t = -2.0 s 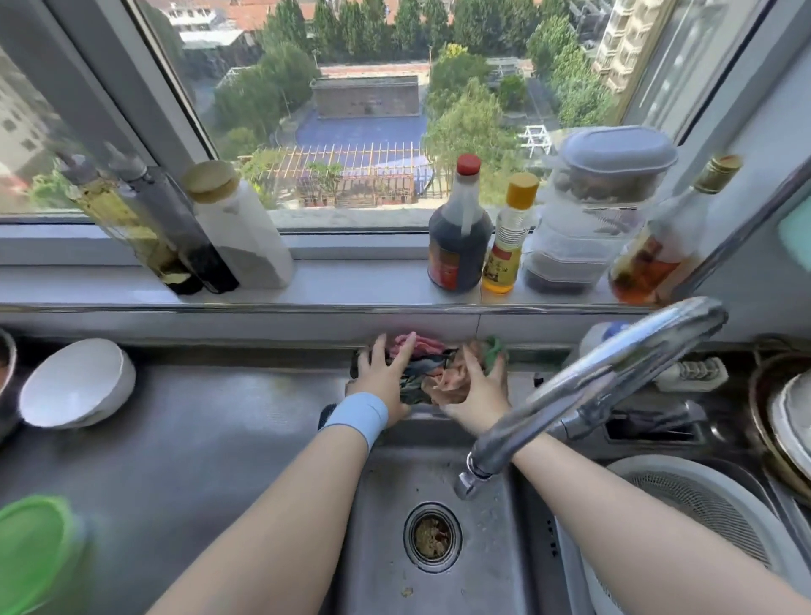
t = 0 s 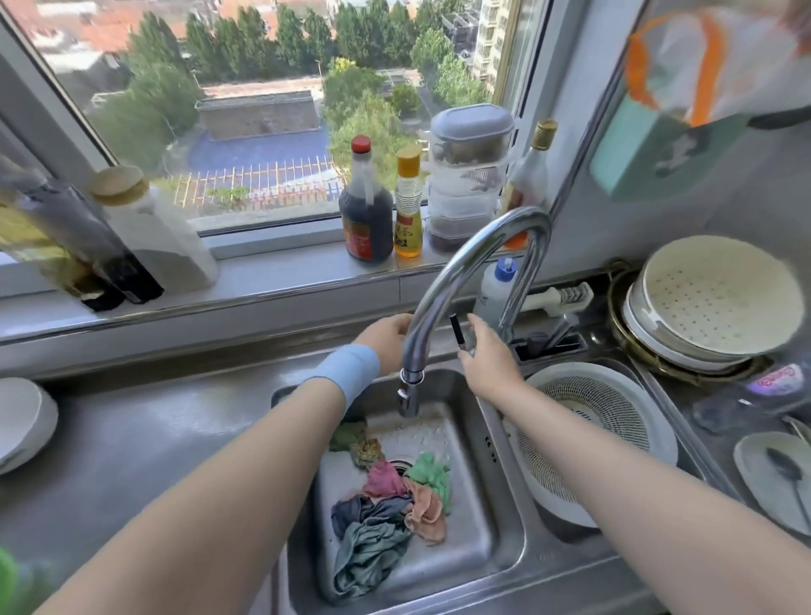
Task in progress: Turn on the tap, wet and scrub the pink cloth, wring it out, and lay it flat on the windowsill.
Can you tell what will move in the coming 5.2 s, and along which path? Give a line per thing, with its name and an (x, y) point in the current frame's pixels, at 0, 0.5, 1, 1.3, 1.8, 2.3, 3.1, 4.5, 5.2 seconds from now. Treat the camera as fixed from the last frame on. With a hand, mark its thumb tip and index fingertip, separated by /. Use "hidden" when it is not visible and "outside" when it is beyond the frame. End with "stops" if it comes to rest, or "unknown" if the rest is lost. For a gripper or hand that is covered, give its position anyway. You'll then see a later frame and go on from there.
light pink cloth: (426, 511) (426, 511) (426, 511) (426, 511) (422, 521) (414, 525) (396, 464) (415, 453) (399, 455)
black tap lever: (457, 331) (452, 348) (451, 348) (448, 339) (452, 349) stops
left hand: (408, 349)/(415, 332) (426, 355)/(433, 335) (406, 366)/(417, 364) (409, 366)/(417, 358) (381, 470)/(387, 463) (400, 503)/(399, 495) (378, 439)/(391, 447) (404, 431)/(405, 427) (404, 441)/(391, 446)
right hand: (463, 349)/(466, 317) (459, 356)/(446, 338) (444, 351)/(441, 330) (443, 342)/(442, 335) (423, 489)/(410, 483) (418, 511)/(414, 501) (416, 436)/(418, 453) (418, 430)/(409, 441) (391, 437)/(403, 428)

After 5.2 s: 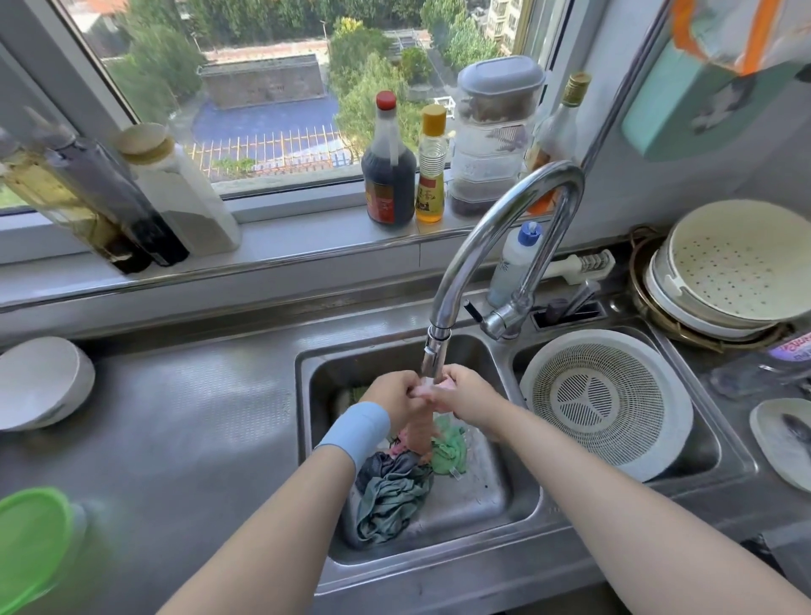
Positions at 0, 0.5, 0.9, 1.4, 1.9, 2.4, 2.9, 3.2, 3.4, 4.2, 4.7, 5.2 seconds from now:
light pink cloth: (422, 412) (418, 403) (414, 398) (431, 400) (431, 422) (419, 396) (423, 407) (413, 394) (414, 395) (417, 389) (422, 399) (417, 396)
left hand: (427, 400)/(414, 403) (414, 385)/(406, 400) (415, 372)/(403, 399) (422, 373)/(425, 396) (420, 393)/(412, 413) (418, 399)/(421, 390) (428, 392)/(424, 397) (400, 384)/(417, 378) (409, 398)/(406, 372) (413, 391)/(405, 376) (422, 383)/(425, 382) (421, 411)/(427, 383)
right hand: (415, 395)/(425, 387) (438, 387)/(416, 393) (416, 376)/(407, 381) (438, 376)/(421, 386) (418, 386)/(427, 396) (420, 392)/(412, 400) (433, 391)/(438, 385) (407, 391)/(415, 386) (408, 396)/(400, 388) (408, 383)/(415, 373) (422, 376)/(422, 375) (435, 393)/(428, 390)

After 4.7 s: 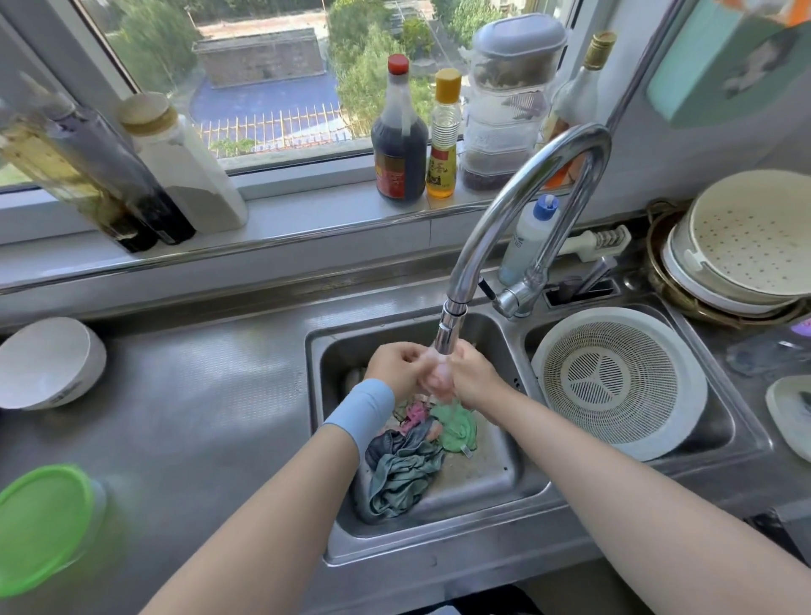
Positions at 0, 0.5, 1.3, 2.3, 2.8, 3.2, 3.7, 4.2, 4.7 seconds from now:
left hand: (435, 361)/(438, 361) (434, 389)/(440, 362) (427, 371)/(428, 367) (445, 374)/(449, 357) (415, 376)/(429, 369) (430, 391)/(419, 357) (421, 369)/(435, 350) (424, 371)/(418, 340) (443, 362)/(440, 361)
right hand: (435, 355)/(435, 353) (448, 371)/(441, 368) (435, 353)/(440, 349) (452, 363)/(450, 354) (427, 408)/(427, 376) (426, 362)/(422, 360) (455, 367)/(438, 344) (429, 362)/(425, 367) (461, 364)/(458, 360)

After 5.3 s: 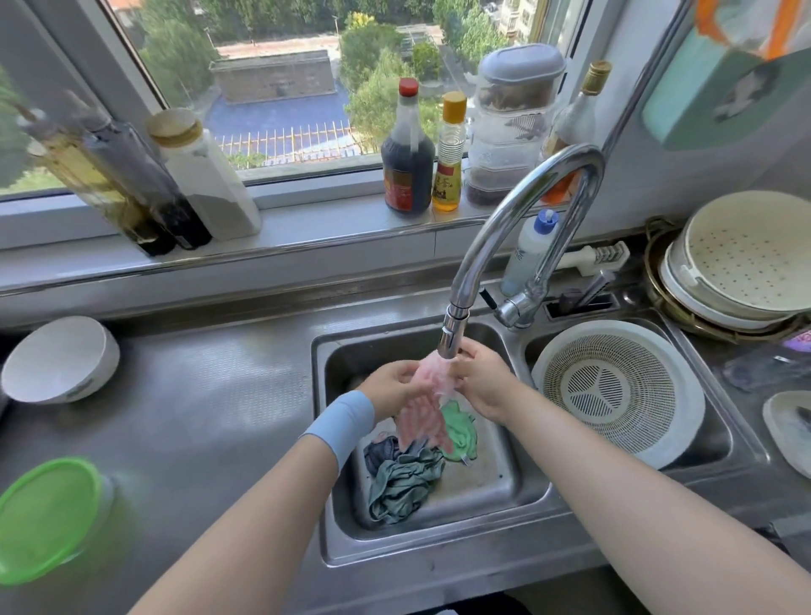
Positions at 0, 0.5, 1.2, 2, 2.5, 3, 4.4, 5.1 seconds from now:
light pink cloth: (426, 402) (434, 390) (440, 379) (450, 395) (441, 376) (453, 377) stops
left hand: (435, 386)/(434, 380) (425, 387)/(412, 375) (423, 369)/(431, 368) (430, 385)/(427, 385) (406, 350)/(409, 363) (422, 364)/(419, 377) (421, 398)/(414, 400) (423, 370)/(442, 338)
right hand: (441, 372)/(434, 349) (461, 362)/(453, 364) (447, 391)/(440, 377) (458, 363)/(466, 376) (461, 344)/(454, 345) (493, 349)/(501, 335) (486, 368)/(469, 366) (456, 366)/(435, 363)

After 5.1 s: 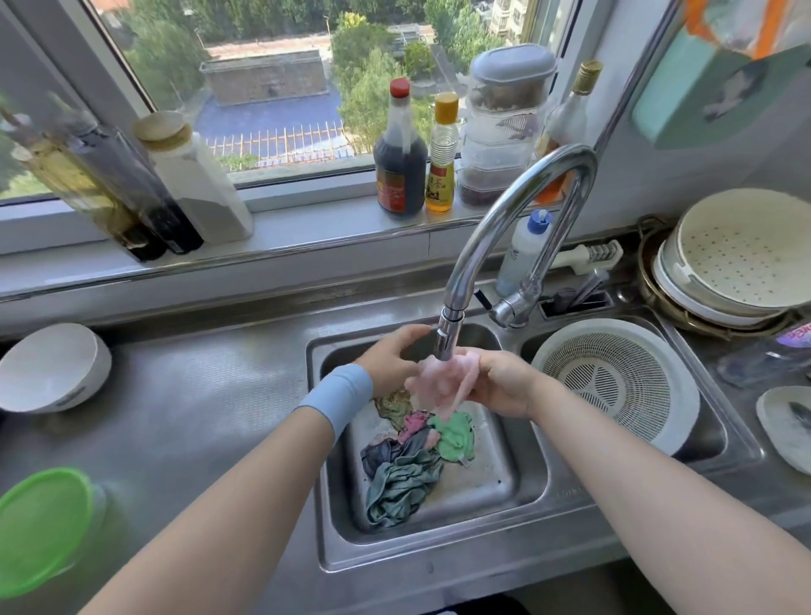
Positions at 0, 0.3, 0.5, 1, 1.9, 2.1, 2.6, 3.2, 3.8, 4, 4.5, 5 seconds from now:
light pink cloth: (444, 382) (448, 390) (437, 385) (407, 376) (438, 392) (441, 413) (435, 374) (422, 391) (419, 405) (424, 388) (408, 397) hidden
left hand: (419, 373)/(437, 340) (422, 356)/(423, 362) (395, 365)/(395, 367) (342, 343)/(371, 340) (431, 399)/(441, 384) (413, 413)/(445, 385) (432, 415)/(416, 344) (421, 397)/(418, 387) (412, 440)/(394, 358) (437, 427)/(434, 405) (442, 396)/(438, 398) (413, 457)/(424, 437)
right hand: (452, 368)/(430, 365) (459, 355)/(438, 374) (448, 383)/(449, 386) (437, 366)/(433, 366) (429, 368)/(423, 384) (428, 387)/(426, 386) (453, 353)/(436, 351) (419, 409)/(409, 385) (439, 408)/(422, 395) (435, 414)/(426, 383) (447, 421)/(423, 421) (404, 402)/(373, 373)

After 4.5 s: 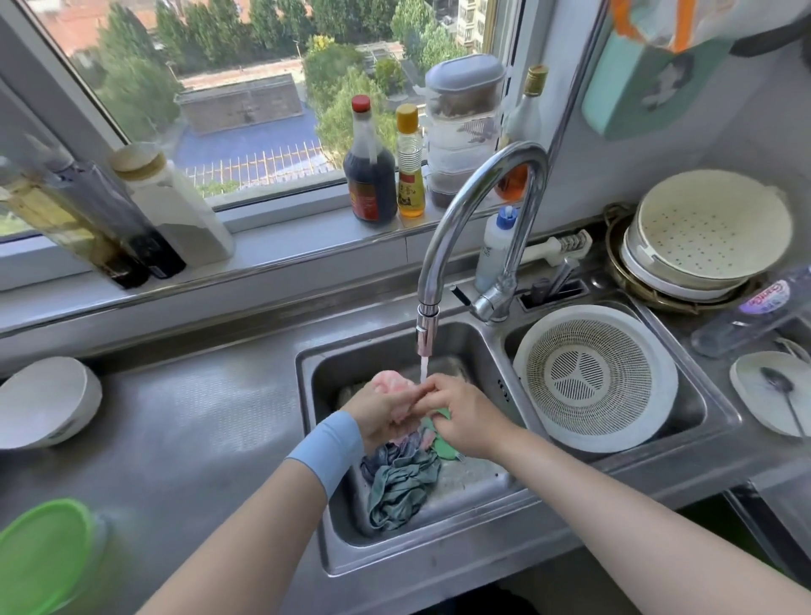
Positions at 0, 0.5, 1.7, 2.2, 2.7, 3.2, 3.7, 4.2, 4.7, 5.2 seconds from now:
light pink cloth: (395, 394) hidden hidden hidden (377, 385) (352, 405) (318, 375) (300, 363) (305, 368) (300, 404)
left hand: (427, 390)/(423, 393) (401, 448)/(411, 428) (375, 419)/(364, 413) (339, 378)/(350, 361) (354, 415)/(375, 354) (348, 406)/(356, 352) (284, 340)/(300, 358) (274, 338)/(289, 344) (272, 372)/(284, 345) (261, 419)/(262, 381)
right hand: (434, 415)/(412, 416) (390, 398)/(357, 373) (383, 377)/(347, 345) (386, 390)/(380, 394) (381, 383)/(388, 379) (339, 368)/(352, 387) (327, 407)/(346, 388) (300, 365)/(292, 342) (339, 314)/(335, 316) (348, 401)/(345, 361)

